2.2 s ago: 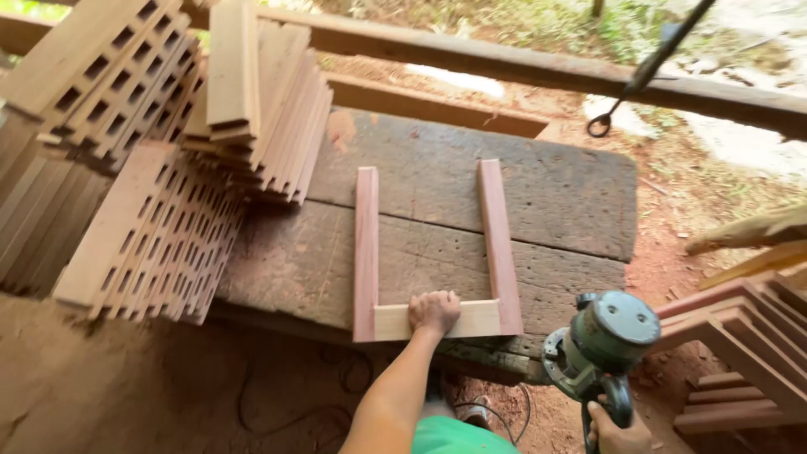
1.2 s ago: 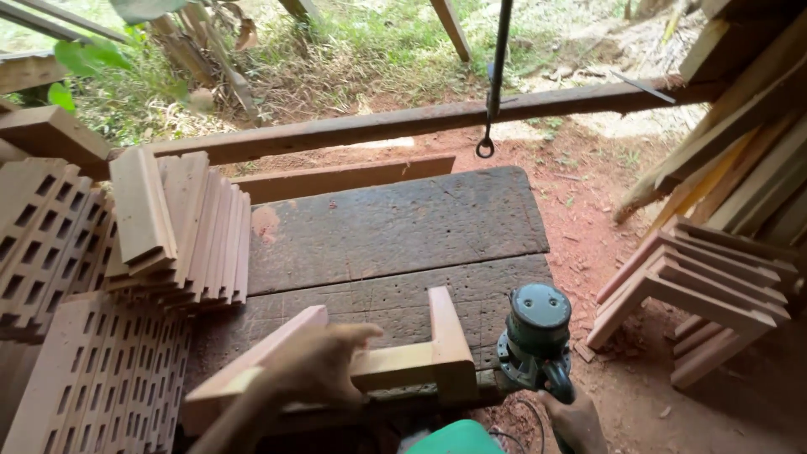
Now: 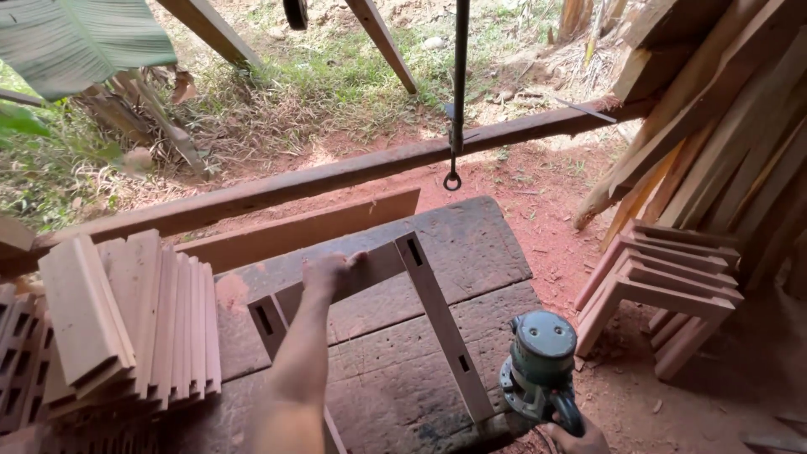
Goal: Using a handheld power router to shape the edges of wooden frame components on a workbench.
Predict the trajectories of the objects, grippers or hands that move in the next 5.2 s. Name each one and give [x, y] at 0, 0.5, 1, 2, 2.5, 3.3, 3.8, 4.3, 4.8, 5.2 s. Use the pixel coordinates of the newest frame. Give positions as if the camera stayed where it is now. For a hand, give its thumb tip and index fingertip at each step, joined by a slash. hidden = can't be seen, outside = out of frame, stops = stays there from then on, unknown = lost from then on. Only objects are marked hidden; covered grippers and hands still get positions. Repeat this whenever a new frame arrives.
green handheld power router: [540, 366] [538, 371] [535, 377] [469, 379] [461, 362] [465, 352] [463, 359] [456, 345] [444, 341] [432, 336]
left hand: [359, 252]/[343, 269] [376, 304]/[376, 310] [443, 447]/[437, 442] [430, 402]/[419, 400] [422, 391]/[417, 379] [436, 375]/[420, 351] [438, 379]/[424, 352] [435, 369]/[423, 346] [339, 382]/[330, 368] [312, 366]/[285, 381]

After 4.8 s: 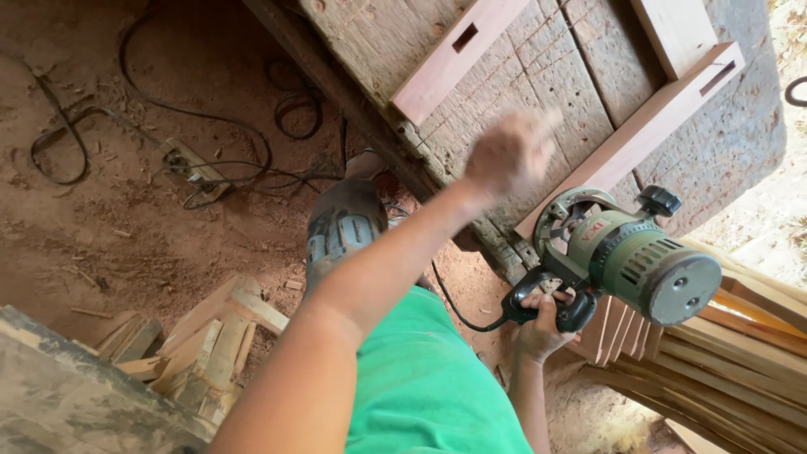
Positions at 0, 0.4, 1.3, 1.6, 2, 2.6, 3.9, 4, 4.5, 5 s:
green handheld power router: [620, 259] [632, 250] [669, 211] [687, 192] [704, 167] [730, 143] [670, 196] [682, 188] [739, 137] [732, 138]
U-shaped wooden frame: [675, 25] [665, 14] [639, 2] outside outside outside outside stops
left hand: [540, 135]/[554, 112] [500, 36]/outside [479, 51]/[463, 19] [475, 51]/[461, 16] [479, 61]/[454, 17] [478, 61]/[454, 17] [479, 56]/[456, 14] stops
right hand: [547, 296]/[559, 292] [558, 289]/[567, 284] [590, 256]/[601, 249] [606, 237]/[616, 232] [625, 216]/[639, 210] [653, 193]/[665, 189] [592, 238]/[608, 236] [605, 231]/[622, 227] [658, 187]/[673, 183] [651, 188]/[666, 184]

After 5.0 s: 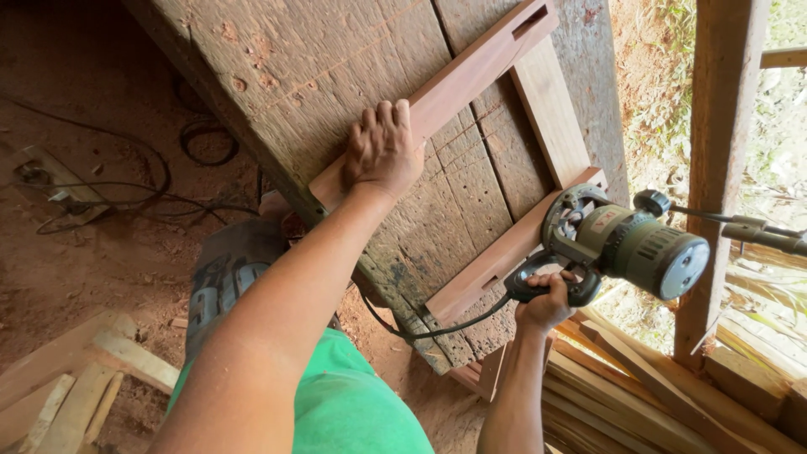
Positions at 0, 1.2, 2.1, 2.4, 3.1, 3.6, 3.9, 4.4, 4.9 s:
green handheld power router: [617, 242] [475, 338] [455, 366] [454, 368] [442, 380] [446, 369] [459, 369] [473, 357] [486, 321]
U-shaped wooden frame: [550, 112] [581, 125] [606, 170] [565, 124] [502, 281] [468, 244] [380, 227] stops
left hand: [418, 143]/[401, 106] [435, 126]/[418, 95] [444, 247]/[433, 264] [430, 280]/[434, 249] [422, 220]/[409, 170] [406, 224]/[378, 171] [337, 154]/[355, 79] [410, 277]/[422, 246] [464, 300]/[463, 271]
right hand: [557, 274]/[569, 272] [416, 375]/[432, 366] [409, 402]/[414, 394] [409, 402]/[406, 394] [394, 410]/[395, 403] [396, 403]/[398, 395] [410, 402]/[414, 395] [415, 398]/[430, 393] [435, 358]/[442, 354]

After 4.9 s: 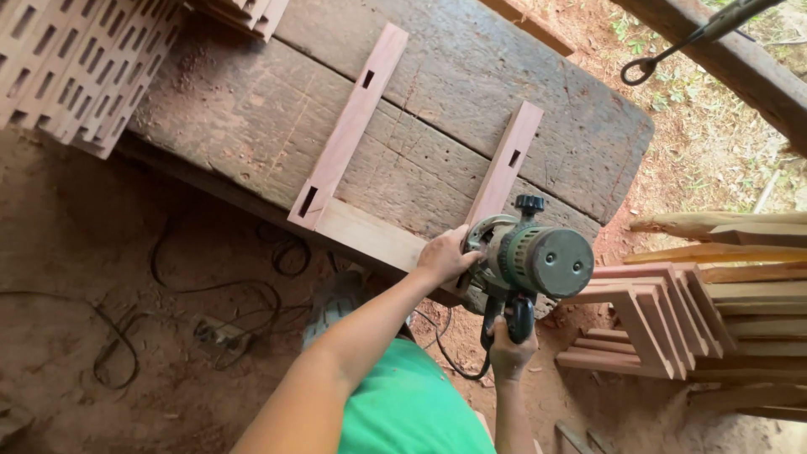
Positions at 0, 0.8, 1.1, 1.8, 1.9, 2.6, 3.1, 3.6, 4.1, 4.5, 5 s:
green handheld power router: [525, 261] [545, 259] [547, 250] [548, 247] [550, 240] [548, 220] [560, 202] [562, 179] [570, 154] [573, 134] [578, 113]
U-shaped wooden frame: [373, 237] [373, 237] [373, 237] [373, 237] [373, 237] [379, 250] [387, 250] stops
left hand: [482, 254]/[470, 234] [484, 248]/[484, 222] [490, 245]/[493, 216] [494, 247]/[496, 219] [487, 245]/[487, 222] [417, 237]/[416, 236] stops
right hand: [501, 319]/[506, 313] [508, 318]/[513, 312] [517, 314]/[523, 305] [515, 312]/[520, 301] [516, 308]/[523, 296] [518, 286]/[525, 277] [531, 268]/[540, 256] [537, 243]/[545, 233] [543, 219]/[553, 208] [548, 198]/[558, 187] [555, 176]/[565, 166]

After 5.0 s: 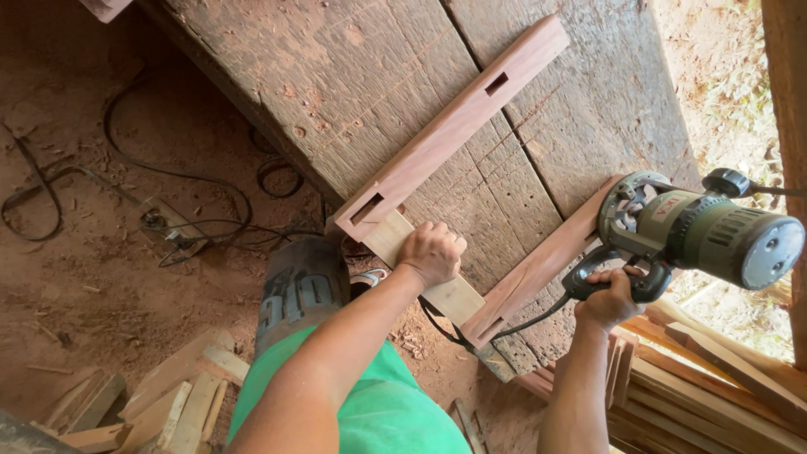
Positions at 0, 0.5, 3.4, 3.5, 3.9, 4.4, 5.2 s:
green handheld power router: [688, 233] [700, 215] hidden [485, 356] [501, 354] [504, 274] [541, 224]
U-shaped wooden frame: [424, 269] [421, 266] [574, 81] [576, 125] [624, 132] stops
left hand: [450, 251]/[450, 250] [446, 250]/[448, 249] [448, 232]/[445, 173] [449, 241]/[448, 181] [403, 215]/[404, 182] [448, 275]/[437, 229] [486, 203]/[470, 196]
right hand: [618, 273]/[635, 271] [633, 255]/[649, 254] unknown

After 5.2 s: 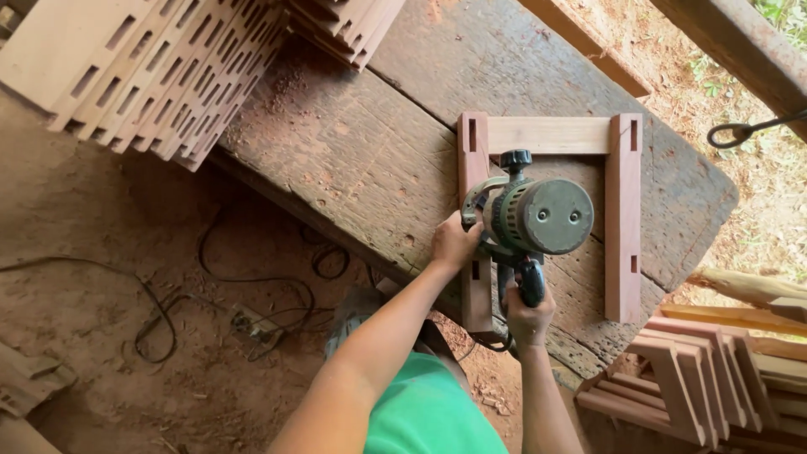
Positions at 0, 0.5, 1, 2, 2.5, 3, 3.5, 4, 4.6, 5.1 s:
green handheld power router: [527, 221] [524, 214] [526, 214] [523, 235] [527, 243] [527, 242] [514, 208] [504, 184] [514, 242] [516, 255]
U-shaped wooden frame: [549, 135] [549, 135] [549, 135] [549, 135] [549, 135] [549, 135] [488, 89] [491, 92] [492, 77] [492, 77]
left hand: [481, 224]/[468, 225] [479, 224]/[460, 201] [477, 228]/[458, 206] [477, 241]/[461, 213] [477, 249]/[458, 219] [476, 247]/[457, 224] [447, 234]/[450, 231] [451, 230]/[443, 220] [462, 247]/[450, 218] [466, 256]/[456, 226]
right hand: [514, 284]/[517, 281] [512, 279]/[514, 276] [513, 280]/[516, 276] [509, 298]/[512, 292] [512, 304]/[514, 299] [512, 306]/[515, 302] [507, 275]/[509, 269] [494, 256]/[496, 249] [493, 307]/[496, 298] [491, 318]/[496, 308]

